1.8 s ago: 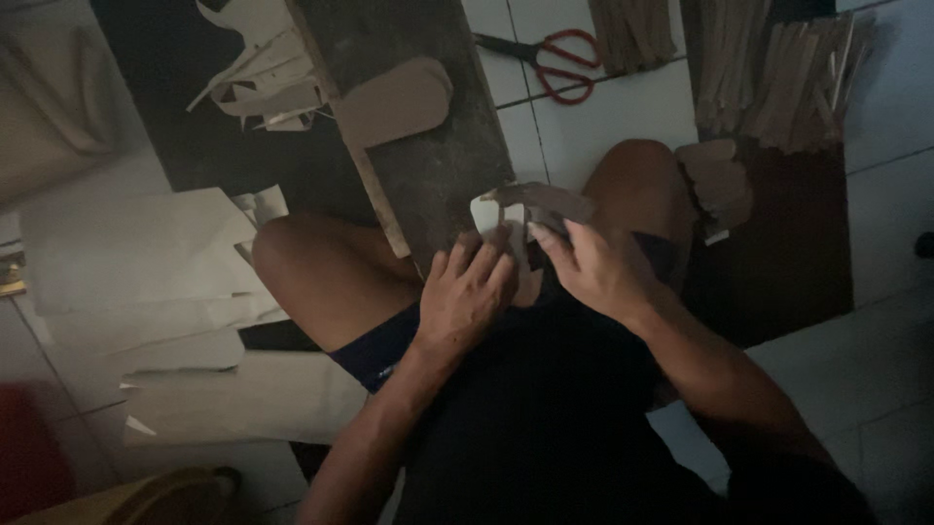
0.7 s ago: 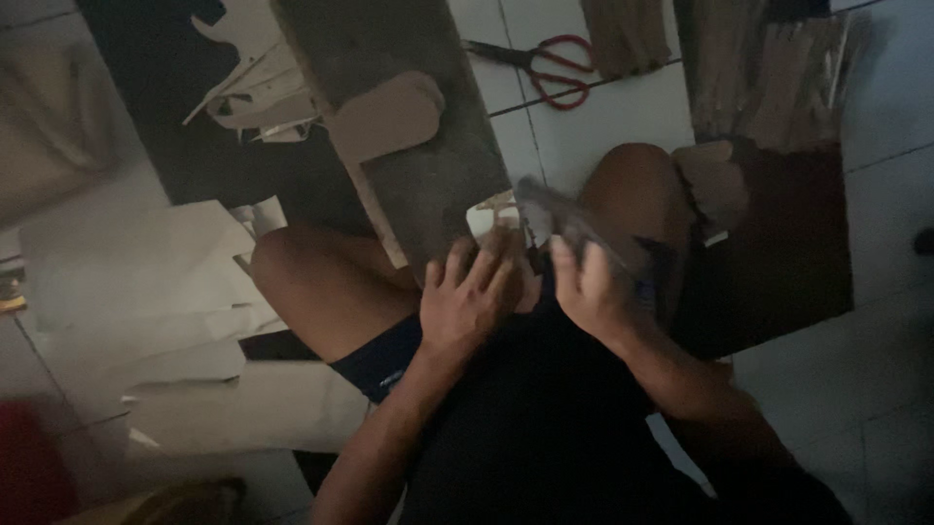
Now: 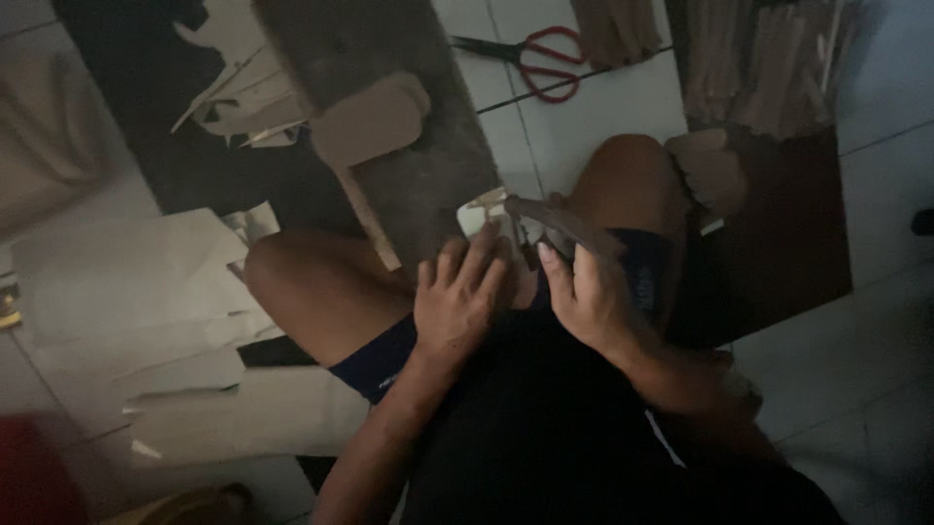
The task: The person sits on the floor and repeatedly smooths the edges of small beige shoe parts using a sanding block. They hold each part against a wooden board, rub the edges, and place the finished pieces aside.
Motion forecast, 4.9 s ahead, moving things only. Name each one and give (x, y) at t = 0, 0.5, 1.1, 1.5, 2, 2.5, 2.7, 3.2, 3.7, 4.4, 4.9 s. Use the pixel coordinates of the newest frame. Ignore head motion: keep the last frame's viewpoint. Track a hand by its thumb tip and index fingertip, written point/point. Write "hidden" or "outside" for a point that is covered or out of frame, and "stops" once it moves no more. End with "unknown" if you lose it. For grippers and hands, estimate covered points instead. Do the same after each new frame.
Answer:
small metal hammer: (563, 236) (627, 283) hidden hidden hidden (625, 298) stops
beige oval shoe part: (509, 251) (508, 251) (513, 244) (502, 239) (515, 238) (519, 241) (526, 242) stops
left hand: (496, 272)/(498, 253) (478, 276)/(501, 238) (520, 291)/(513, 257) (485, 256)/(500, 217) (507, 246)/(505, 218) (503, 243)/(505, 220) (504, 239)/(504, 220) (506, 239)/(504, 220) (506, 235)/(503, 220) (512, 238)/(504, 218) (505, 234)/(497, 221)
right hand: (546, 256)/(553, 227) (623, 302)/(644, 279) (526, 260)/(538, 231) (528, 230)/(526, 208) (540, 241)/(534, 217) (523, 232)/(528, 230) (522, 231)/(528, 230) (527, 235)/(529, 232) (523, 234)/(528, 230) stops

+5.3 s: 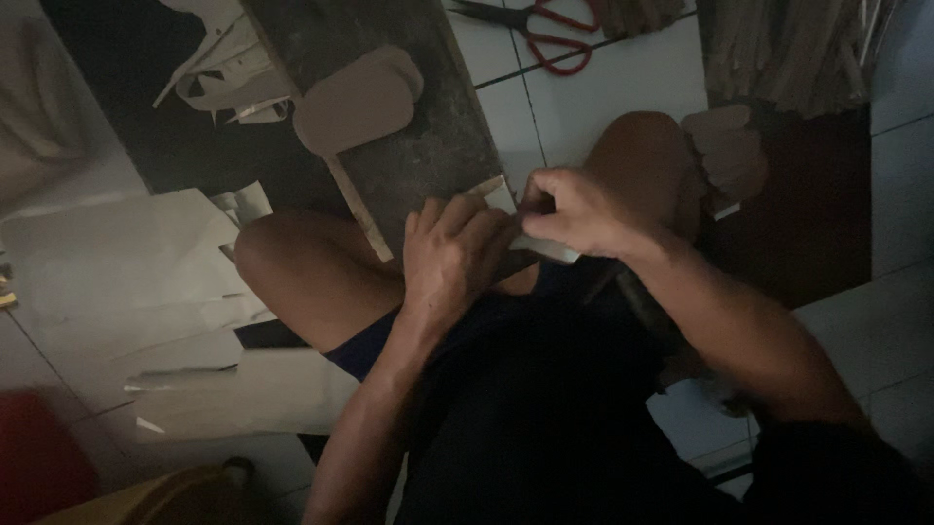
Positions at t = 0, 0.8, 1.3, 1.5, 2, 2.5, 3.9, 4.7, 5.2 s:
beige oval shoe part: (533, 241) (530, 247) (530, 250) (531, 251) (527, 254) (522, 254) (510, 255) stops
right hand: (526, 225)/(533, 218) (528, 226)/(535, 220) (517, 217)/(524, 217) (523, 226)/(529, 214) (515, 217)/(523, 217) (523, 222)/(531, 222) (519, 206)/(523, 209) (521, 219)/(530, 214) (517, 215)/(528, 217)

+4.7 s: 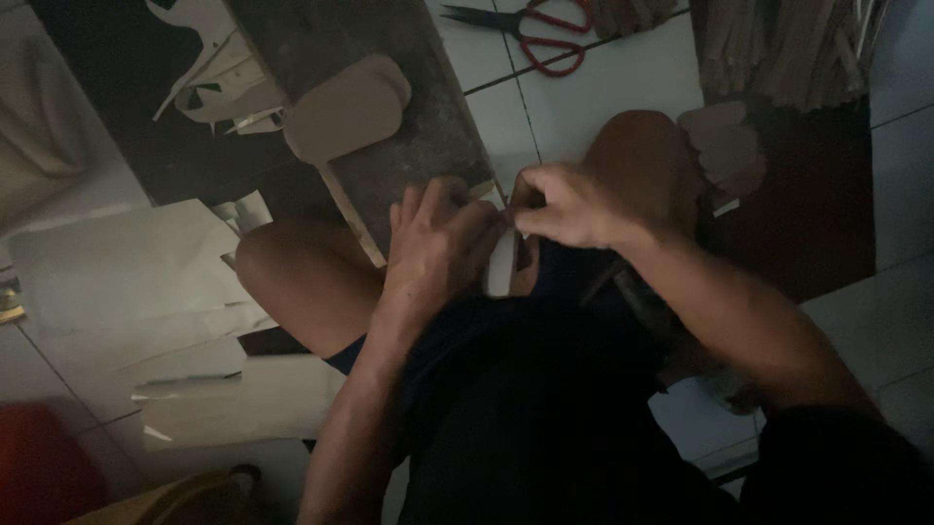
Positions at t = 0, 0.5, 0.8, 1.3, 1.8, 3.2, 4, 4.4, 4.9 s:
left hand: (498, 227)/(491, 214) (496, 230)/(492, 214) (496, 237)/(490, 212) (493, 233)/(491, 216) (496, 235)/(493, 219) (487, 236)/(487, 225) (479, 249)/(489, 225) (476, 251)/(492, 229) (497, 242)/(483, 244)

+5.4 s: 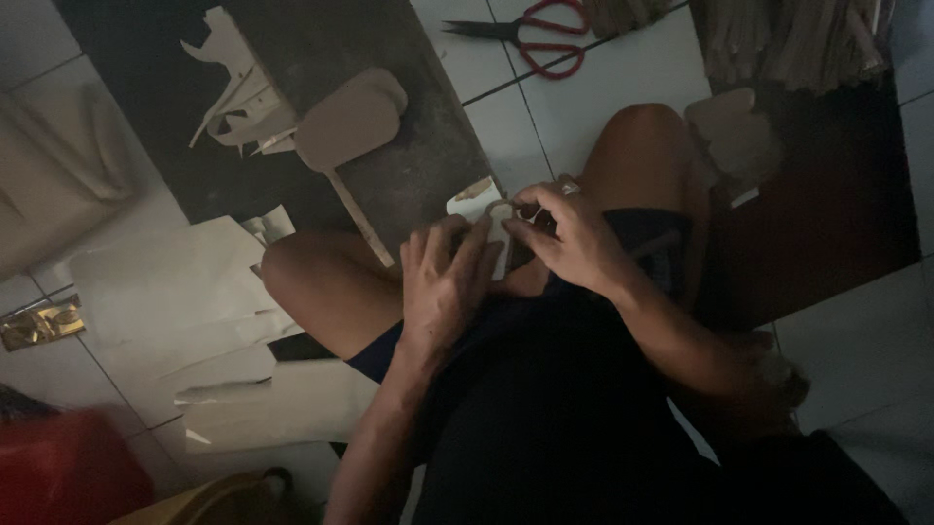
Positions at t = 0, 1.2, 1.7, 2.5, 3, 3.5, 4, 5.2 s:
small metal hammer: hidden (528, 228) (535, 213) (538, 200) (548, 213) (551, 222) (633, 295) hidden
beige oval shoe part: (498, 241) (485, 239) (488, 234) (488, 230) (494, 229) (489, 223) hidden (549, 259)
left hand: (490, 247)/(486, 220) (484, 248)/(479, 237) (486, 245)/(479, 238) (490, 254)/(485, 237) (488, 260)/(487, 239) (499, 257)/(485, 232) (476, 265)/(478, 241) (550, 264)/(559, 192)
right hand: (508, 225)/(513, 204) (509, 239)/(513, 212) (523, 230)/(534, 206) (528, 229)/(539, 200) (533, 238)/(544, 213) (541, 252)/(548, 239) (634, 322)/(620, 294) (632, 314)/(628, 278)

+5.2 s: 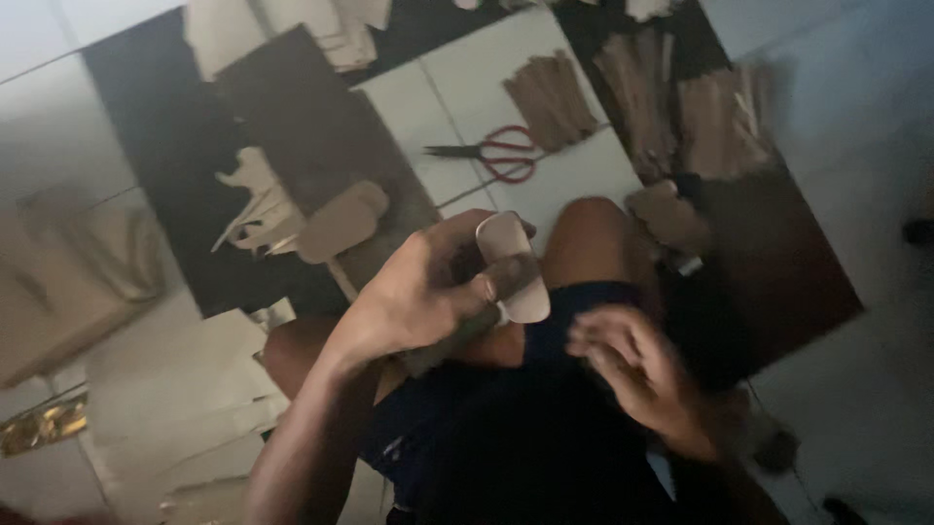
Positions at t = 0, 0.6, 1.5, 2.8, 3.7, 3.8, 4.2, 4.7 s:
beige oval shoe part: (512, 267) (530, 285) (536, 275) (390, 248) (357, 233) stops
beige oval shoe part: hidden hidden hidden hidden (471, 303) (472, 303) (475, 308) (494, 285)
left hand: (512, 269)/(518, 231) (502, 255)/(543, 252) (508, 276)/(536, 267) (393, 292)/(375, 233) (458, 309)/(455, 284) (457, 309)/(457, 287) (453, 319)/(465, 300) (484, 312)/(484, 289)
right hand: (593, 349)/(588, 322) (536, 340)/(546, 308) (546, 328)/(551, 299) (614, 326)/(625, 302) (492, 296)/(471, 276) (489, 294)/(472, 279) (491, 300)/(485, 296) (492, 277)/(492, 275)

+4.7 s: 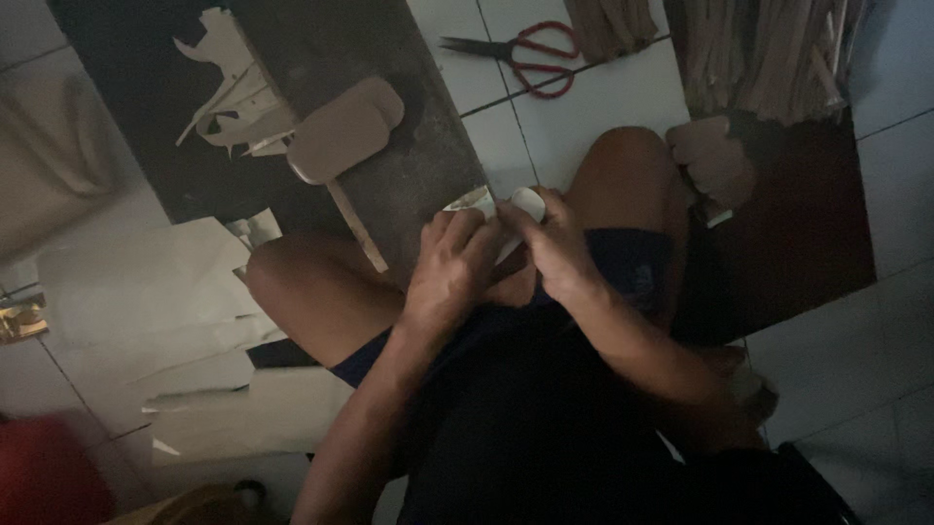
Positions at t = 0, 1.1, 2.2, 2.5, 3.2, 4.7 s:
beige oval shoe part: (511, 219) (512, 242) (527, 242) (527, 244) (528, 248) (525, 257)
left hand: (498, 253)/(501, 226) (493, 236)/(490, 225) (490, 236)/(491, 222) (491, 233)/(486, 218) (493, 233)/(488, 225) (488, 239)/(491, 224)
right hand: (507, 207)/(506, 204) (512, 226)/(512, 217) (505, 223)/(512, 221) (516, 229)/(521, 224) (509, 222)/(514, 222) (519, 228)/(519, 225)

